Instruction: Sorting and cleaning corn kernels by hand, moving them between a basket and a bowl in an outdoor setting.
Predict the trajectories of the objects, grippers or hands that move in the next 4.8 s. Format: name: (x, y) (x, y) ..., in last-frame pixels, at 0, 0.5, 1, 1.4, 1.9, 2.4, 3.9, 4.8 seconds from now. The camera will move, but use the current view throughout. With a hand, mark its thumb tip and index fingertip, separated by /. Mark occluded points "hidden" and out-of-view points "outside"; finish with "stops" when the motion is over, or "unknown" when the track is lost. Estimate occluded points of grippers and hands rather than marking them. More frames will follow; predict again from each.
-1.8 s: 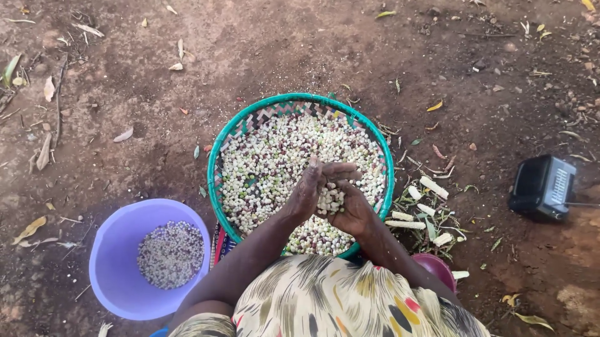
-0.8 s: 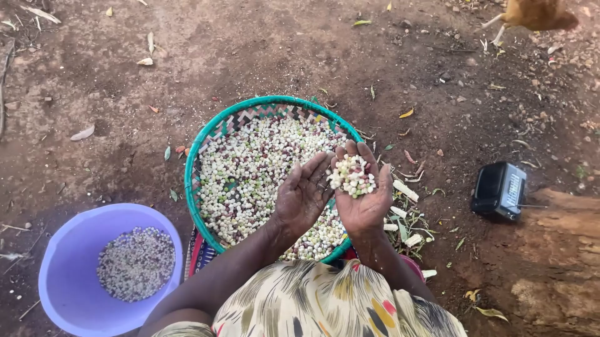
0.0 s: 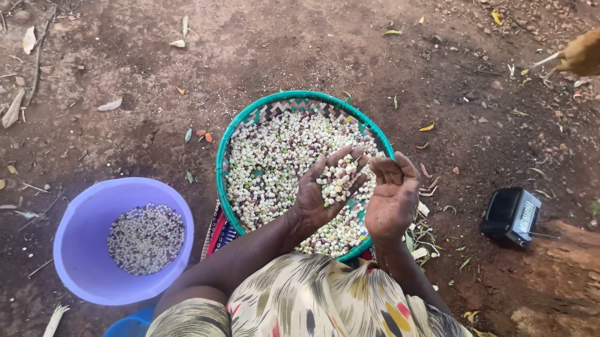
handful of corn kernels: (337, 180) (305, 155) (161, 198) hidden hidden hidden hidden hidden
handful of corn kernels: hidden hidden hidden hidden hidden (340, 213) (341, 173) (341, 179)
left hand: (318, 155)/(347, 147) (279, 133)/(308, 119) (130, 199)/(143, 174) (124, 224)/(124, 219) (258, 162)/(252, 141) (347, 140)/(355, 135) (319, 152)/(343, 141) (324, 171)/(336, 132)
right hand: (411, 182)/(398, 152) (327, 204)/(335, 198) (308, 237)/(313, 202) (308, 249)/(304, 211) (312, 237)/(312, 227) (333, 191)/(331, 193) (406, 170)/(393, 143) (360, 167)/(346, 154)

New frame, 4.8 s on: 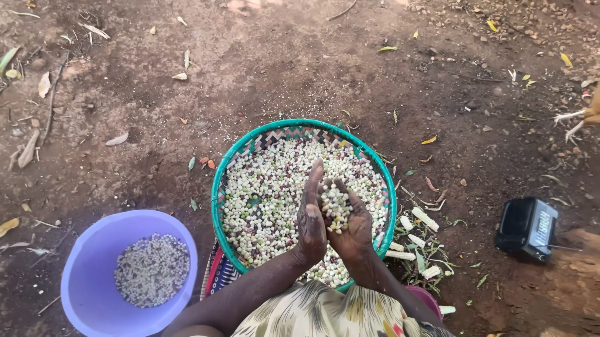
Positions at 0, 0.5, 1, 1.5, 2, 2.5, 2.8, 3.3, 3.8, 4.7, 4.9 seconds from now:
green woven basket: (304, 207) (304, 207) (304, 207) (322, 193) (321, 183) (304, 198) (303, 196) (314, 201) (312, 206) (304, 196) (304, 196)
handful of corn kernels: (336, 206) (345, 201) (329, 198) (272, 197) (151, 256) hidden hidden hidden hidden hidden hidden
left hand: (308, 206)/(320, 165) (312, 185)/(335, 172) (308, 176)/(333, 167) (246, 182)/(269, 165) (130, 256)/(135, 247) (225, 226)/(201, 198) (231, 226)/(199, 189) (242, 229)/(218, 191) (237, 243)/(217, 208) (352, 172)/(354, 155) (320, 166)/(328, 164)
right hand: (354, 193)/(339, 180) (403, 196)/(372, 164) (377, 190)/(397, 164) (391, 208)/(397, 188) (403, 217)/(408, 185) (379, 205)/(386, 189) (379, 214)/(385, 194) (385, 229)/(402, 206) (307, 256)/(314, 221) (328, 232)/(325, 221) (365, 183)/(354, 188)

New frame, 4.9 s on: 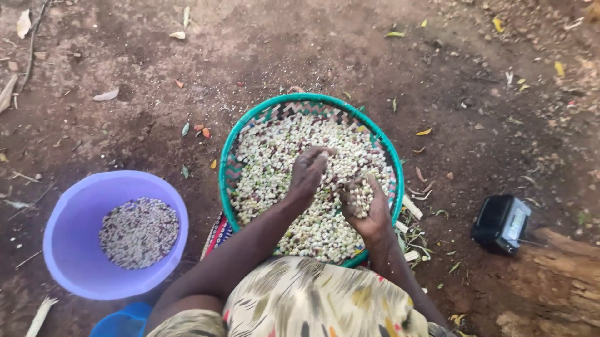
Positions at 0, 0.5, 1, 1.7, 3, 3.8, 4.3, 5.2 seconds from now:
handful of corn kernels: (360, 198) (342, 151) (350, 161) (321, 169) (343, 181) (348, 179) (347, 180) (357, 173)
left hand: (327, 156)/(334, 154) (307, 143)/(320, 136) (303, 148)/(324, 137) (300, 151)/(323, 138) (319, 161)/(330, 149) (340, 174)/(342, 172) (315, 153)/(321, 159) (313, 158)/(337, 145)
right hand: (368, 176)/(357, 180) (354, 131)/(346, 130) (396, 146)/(367, 128) (386, 166)/(375, 139) (364, 168)/(351, 155) (365, 168)/(353, 155) (365, 166)/(351, 152) (401, 164)/(373, 141)

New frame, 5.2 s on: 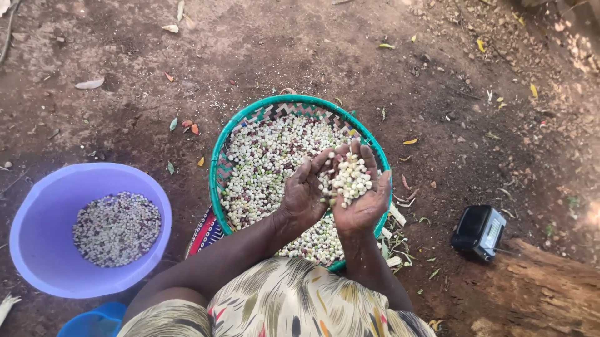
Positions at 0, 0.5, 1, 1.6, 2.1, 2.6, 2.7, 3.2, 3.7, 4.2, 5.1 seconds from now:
handful of corn kernels: (349, 179) (326, 177) (320, 175) (309, 165) (224, 167) (113, 232) (120, 234) hidden hidden hidden hidden
left hand: (304, 160)/(330, 148) (308, 157)/(332, 145) (301, 152)/(326, 141) (286, 143)/(314, 129) (193, 151)/(217, 126) (79, 236)/(97, 213) (87, 235)/(106, 221) (211, 178)/(206, 161) (241, 184)/(233, 164) (262, 222)/(262, 196) (287, 250)/(293, 226)
right hand: (393, 174)/(367, 148) (406, 179)/(379, 141) (360, 180)/(356, 174) (330, 189)/(335, 187) (318, 210)/(321, 197) (309, 209)/(302, 194) (310, 205)/(300, 191) (307, 205)/(303, 197) (306, 204)/(306, 202) (395, 207)/(393, 200) (305, 257)/(309, 223)

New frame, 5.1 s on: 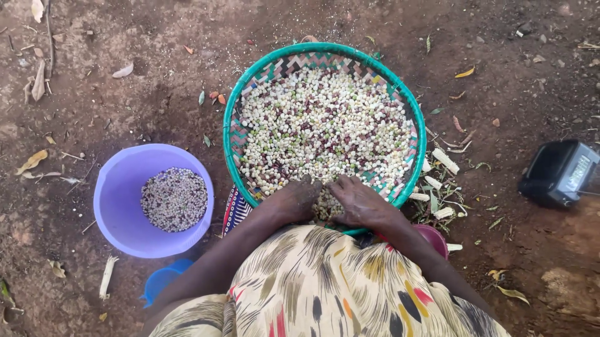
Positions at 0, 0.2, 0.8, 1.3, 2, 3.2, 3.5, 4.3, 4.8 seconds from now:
handful of corn kernels: (325, 203) (325, 203) (329, 184) (356, 162) (360, 149) (330, 157) (339, 164) (364, 151) (351, 155)
left hand: (311, 216)/(315, 192) (320, 213)/(322, 193) (323, 196)/(323, 172) (353, 139)/(371, 121) (310, 136)/(338, 121) (303, 143)/(336, 107) (301, 153)/(326, 97) (314, 137)/(340, 121) (312, 135)/(341, 120)
right hand: (330, 222)/(331, 187) (323, 220)/(328, 192) (331, 165)/(328, 161) (365, 141)/(347, 141) (403, 133)/(376, 114) (362, 145)/(342, 126) (358, 147)/(340, 133) (408, 133)/(378, 111) (426, 137)/(385, 104)

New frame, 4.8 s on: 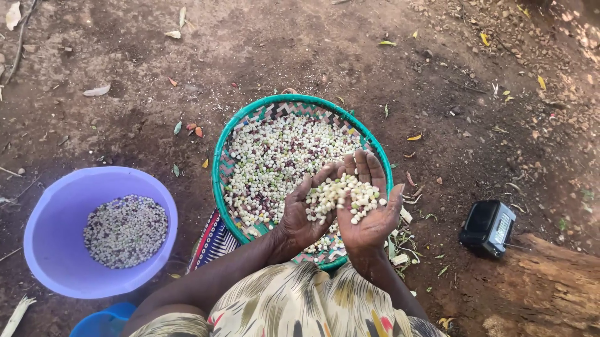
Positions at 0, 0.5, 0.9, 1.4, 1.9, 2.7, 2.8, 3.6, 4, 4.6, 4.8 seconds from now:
handful of corn kernels: (341, 197) (327, 198) (322, 196) (322, 199) (316, 197) (319, 184) (318, 183) (327, 193) stops
left hand: (305, 176)/(331, 165) (308, 176)/(334, 167) (303, 173)/(330, 165) (305, 174)/(333, 170) (296, 172)/(327, 166) (294, 166)/(321, 149) (296, 169)/(320, 146) (321, 188)/(330, 178) (325, 198)/(326, 199) (249, 131)/(251, 137) (183, 129)/(173, 114)
right hand: (407, 187)/(374, 156) (409, 193)/(386, 153) (365, 181)/(360, 167) (353, 178)/(352, 177) (389, 202)/(416, 190) (351, 181)/(336, 166) (342, 178)/(326, 161) (344, 181)/(334, 168) stops

